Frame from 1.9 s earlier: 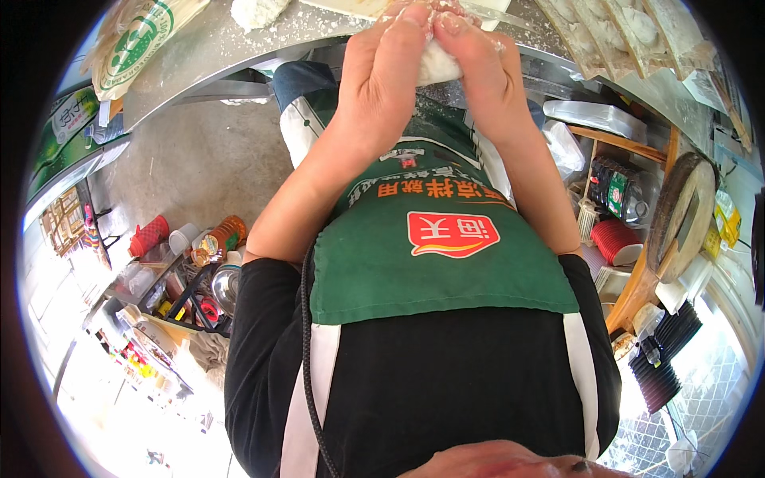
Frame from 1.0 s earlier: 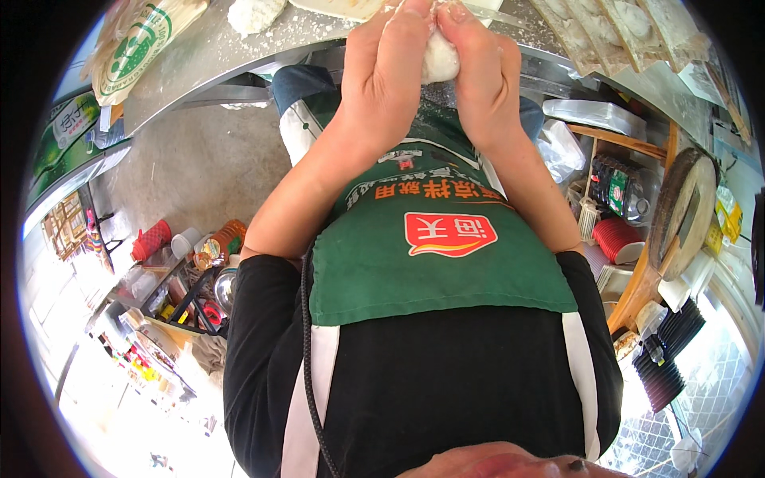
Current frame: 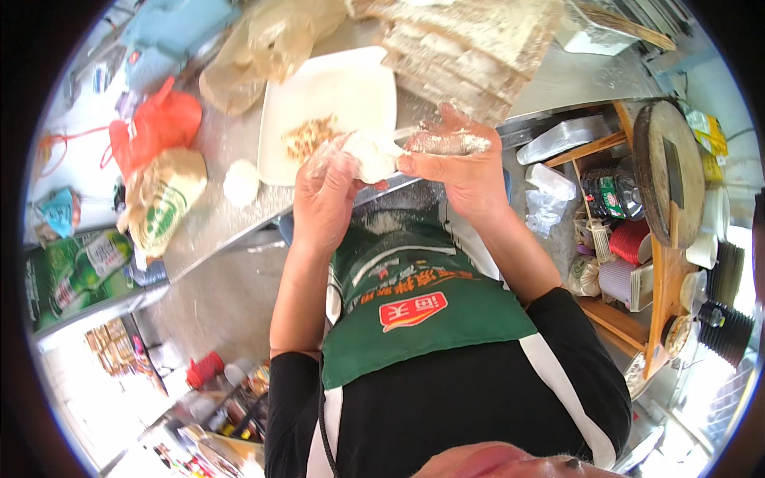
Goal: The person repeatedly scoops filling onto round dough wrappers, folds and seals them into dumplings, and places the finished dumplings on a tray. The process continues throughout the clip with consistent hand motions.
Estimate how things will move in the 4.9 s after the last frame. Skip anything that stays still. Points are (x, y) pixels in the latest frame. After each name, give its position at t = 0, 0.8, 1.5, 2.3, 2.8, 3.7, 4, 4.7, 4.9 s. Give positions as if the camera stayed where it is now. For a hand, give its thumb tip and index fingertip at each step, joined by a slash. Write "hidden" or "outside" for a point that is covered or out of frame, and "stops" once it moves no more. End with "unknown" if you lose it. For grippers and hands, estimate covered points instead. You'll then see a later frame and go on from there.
metal filling spatula: (406, 133) (406, 133) (368, 142) (392, 138) (341, 122) (336, 188) (326, 205) (335, 211) (335, 209)
white dough dumpling: (372, 157) outside hidden hidden hidden hidden hidden hidden hidden
round dough wrapper / dumpling: hidden hidden (241, 181) (264, 201) (308, 204) (307, 202) (305, 206) (302, 216) (311, 213)
left hand: (340, 149)/(364, 133) outside (244, 187)/(234, 174) (241, 207)/(255, 187) (291, 205)/(299, 190) (279, 208)/(294, 185) (277, 215)/(290, 190) (276, 219)/(290, 198) (280, 217)/(295, 195)
right hand: (404, 163)/(409, 134) (439, 141)/(437, 133) (394, 158)/(372, 137) (413, 134)/(402, 124) (363, 130)/(363, 121) (361, 195)/(357, 184) (356, 220)/(335, 210) (370, 218)/(341, 213) (359, 220)/(338, 211)

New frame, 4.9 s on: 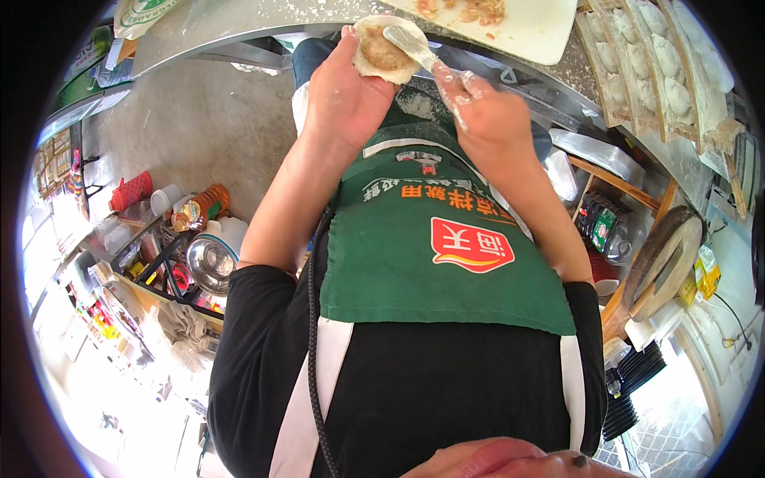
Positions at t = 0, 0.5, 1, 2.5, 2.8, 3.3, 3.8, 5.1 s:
metal filling spatula: (433, 65) (423, 64) (442, 78) (508, 36) stops
round dough wrapper / dumpling: (388, 49) (398, 54) (394, 48) (471, 62) (476, 64) (495, 76) (480, 58) (489, 69)
left hand: (346, 31)/(382, 18) (357, 26)/(402, 18) (353, 20)/(399, 12) (486, 63)/(498, 54) (489, 56)/(498, 43) (505, 45)/(509, 79) (460, 22)/(508, 36) (450, 26)/(486, 25)
right hand: (452, 95)/(436, 69) (463, 105)/(429, 71) (481, 110)/(467, 93) (498, 61)/(515, 49) (499, 56)/(502, 47) (512, 53)/(515, 41) (520, 73)/(515, 43) (514, 35)/(477, 32)

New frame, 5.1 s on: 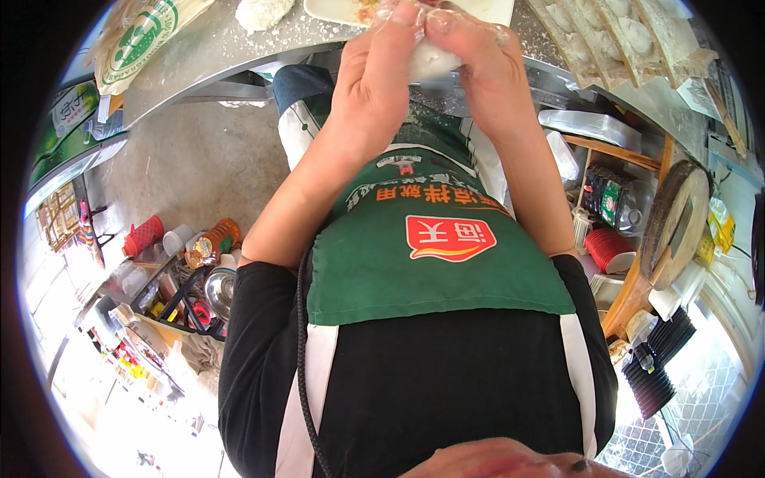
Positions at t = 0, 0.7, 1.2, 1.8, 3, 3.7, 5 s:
metal filling spatula: (442, 21) (442, 21) (442, 21) (442, 21) (442, 21) (475, 37) outside
round dough wrapper / dumpling: (432, 57) (446, 63) (441, 63) (431, 30) hidden hidden hidden
round dough wrapper / dumpling: hidden hidden hidden hidden hidden (266, 2) (333, 67)
left hand: (377, 27)/(416, 16) (407, 23)/(446, 31) (403, 11)/(448, 18) (404, 23)/(417, 8) unknown
right hand: (433, 17)/(402, 25) (469, 21)/(431, 47) (457, 24)/(420, 43) (490, 50)/(489, 19) (548, 59)/(543, 47) (494, 43)/(500, 34) (474, 24)/(474, 15)

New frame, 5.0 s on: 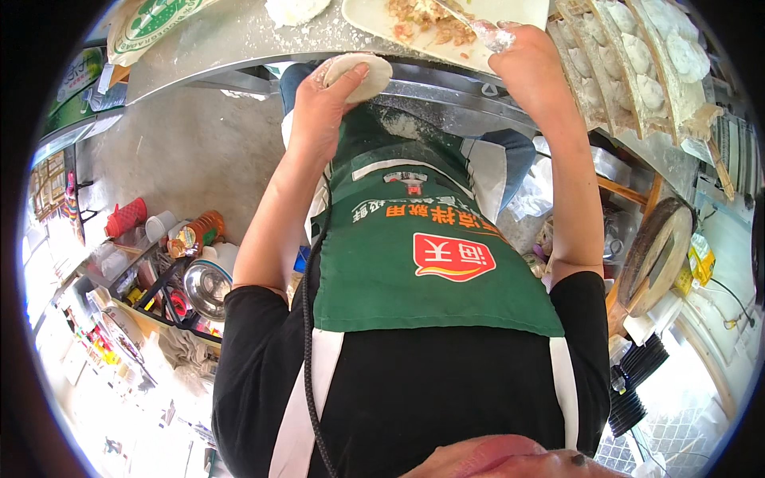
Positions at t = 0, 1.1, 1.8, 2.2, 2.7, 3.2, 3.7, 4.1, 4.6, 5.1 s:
metal filling spatula: (471, 23) (432, 61) (420, 90) (420, 95) (417, 105) (442, 103) (503, 65) (478, 55) stops
round dough wrapper / dumpling: (357, 76) (378, 61) (371, 76) (369, 73) (358, 67) (365, 67) (375, 46) (426, 62) (449, 86) (456, 86)
left hand: (360, 66)/(367, 59) (339, 47)/(374, 37) (329, 59)/(371, 47) (338, 56)/(374, 49) (327, 51)/(362, 41) (338, 43)/(382, 40) (337, 17)/(384, 4) (399, 29)/(441, 32) (472, 95)/(481, 74) (449, 58)/(496, 56)
right hand: (500, 56)/(500, 46) (465, 90)/(457, 75) (446, 122)/(425, 98) (447, 123)/(428, 99) (460, 139)/(444, 118) (476, 138)/(454, 93) (521, 96)/(500, 60) (479, 98)/(469, 75) (475, 76)/(482, 48) (487, 71)/(483, 61)

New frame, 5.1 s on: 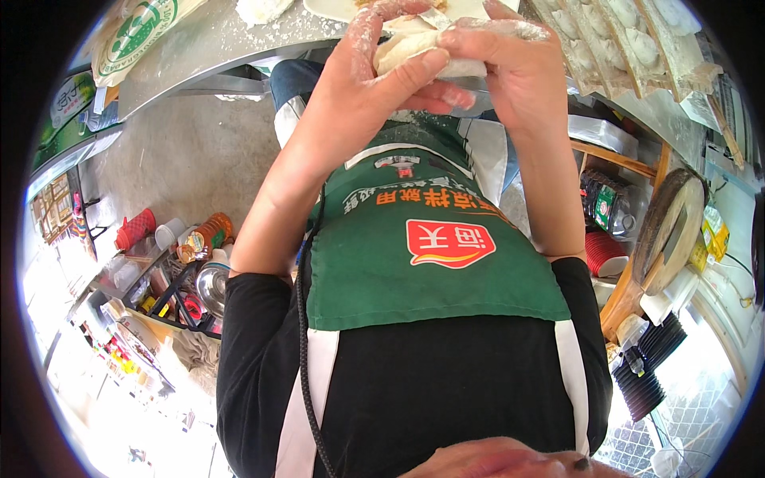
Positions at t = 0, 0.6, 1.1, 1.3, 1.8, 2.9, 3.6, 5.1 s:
round dough wrapper / dumpling: (418, 54) (427, 45) (424, 50) (426, 52) (425, 41) (450, 57) (459, 54) hidden
left hand: (395, 23)/(455, 16) (389, 18)/(432, 25) (416, 35)/(442, 19) (413, 32)/(440, 24) (392, 21)/(431, 41) (420, 11)/(454, 18) (424, 17)/outside unknown
right hand: (452, 35)/(450, 28) (466, 29)/(454, 21) (455, 48)/(460, 30) (453, 46)/(451, 32) (453, 25)/(439, 25) (462, 22)/(428, 28) (474, 18)/(440, 29) (550, 55)/(549, 39)

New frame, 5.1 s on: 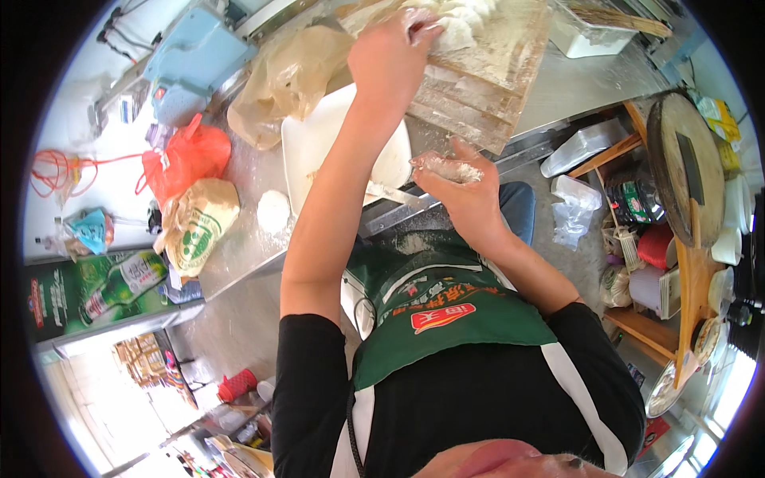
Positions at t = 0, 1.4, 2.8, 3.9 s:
metal filling spatula: (394, 195) (362, 160) (349, 231) (335, 228)
round dough wrapper: (273, 210) (297, 245) (310, 250) (305, 244)
left hand: (431, 30)/(416, 22) (295, 233)/(301, 221) (303, 239)/(317, 217) (298, 233)/(313, 210)
right hand: (418, 174)/(422, 156) (398, 167)/(382, 158) (383, 233)/(359, 231) (364, 229)/(336, 228)

